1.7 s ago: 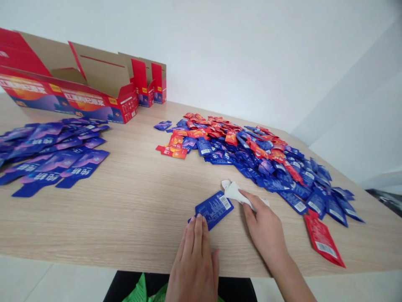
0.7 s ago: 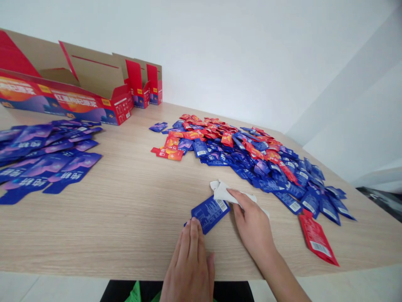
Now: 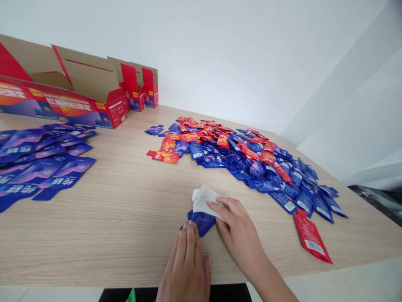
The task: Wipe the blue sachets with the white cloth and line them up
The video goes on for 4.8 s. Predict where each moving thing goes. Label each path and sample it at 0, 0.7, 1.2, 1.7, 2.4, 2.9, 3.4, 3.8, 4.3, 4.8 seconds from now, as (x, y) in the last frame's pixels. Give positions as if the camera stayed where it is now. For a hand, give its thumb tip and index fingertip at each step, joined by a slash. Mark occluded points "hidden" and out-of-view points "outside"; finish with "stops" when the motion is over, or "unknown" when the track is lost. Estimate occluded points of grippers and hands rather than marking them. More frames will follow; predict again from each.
white cloth: (206, 201) (197, 211) (219, 196) (194, 215) (225, 191) (209, 197) (188, 219) (221, 188) (209, 194) (191, 217)
blue sachet: (202, 221) (205, 223) (205, 216) (213, 204) (207, 214) (204, 218) (212, 204) (207, 213) (204, 216) (212, 202)
right hand: (219, 214)/(208, 204) (212, 224)/(198, 213) (229, 206)/(219, 195) (210, 234)/(194, 221) (231, 198)/(223, 190) (220, 209)/(209, 200) (205, 230)/(192, 220) (230, 197)/(221, 192) (219, 205)/(209, 196) (209, 230)/(195, 220)

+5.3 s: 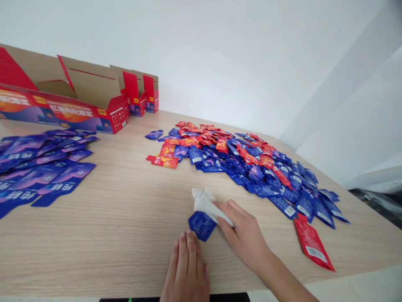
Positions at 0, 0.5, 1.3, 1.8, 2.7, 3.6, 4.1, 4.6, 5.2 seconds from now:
white cloth: (207, 206) (221, 194) (191, 224) (200, 217) (231, 199) (235, 203) stops
blue sachet: (202, 224) (206, 219) (211, 207) (210, 211) (207, 217) (182, 201) (59, 183) (38, 190) (30, 190)
left hand: (203, 262)/(196, 239) (204, 260)/(196, 238) (201, 260)/(196, 242) (203, 259)/(196, 240) (198, 254)/(196, 232) (167, 201)/(176, 201) (56, 190)/(50, 176) (45, 186)/(35, 176) (188, 180)/(195, 175)
right hand: (219, 216)/(209, 205) (228, 203)/(220, 196) (209, 236)/(196, 224) (217, 228)/(204, 215) (238, 204)/(232, 199) (241, 209)/(236, 203) (240, 210)/(236, 205) (240, 209)/(237, 206) (241, 210)/(234, 204)

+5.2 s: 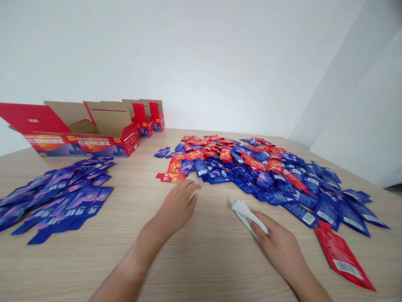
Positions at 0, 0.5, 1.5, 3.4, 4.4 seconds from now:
white cloth: (245, 215) (245, 214) (244, 214) (199, 224) (226, 213)
blue sachet: (202, 168) (202, 167) (185, 205) hidden (219, 227)
left hand: (195, 194)/(201, 188) (209, 190)/(207, 178) (176, 205)/(173, 194) unknown
right hand: (252, 221)/(245, 215) (253, 222)/(245, 217) (253, 222)/(244, 216) (216, 233)/(203, 221) (237, 226)/(227, 216)

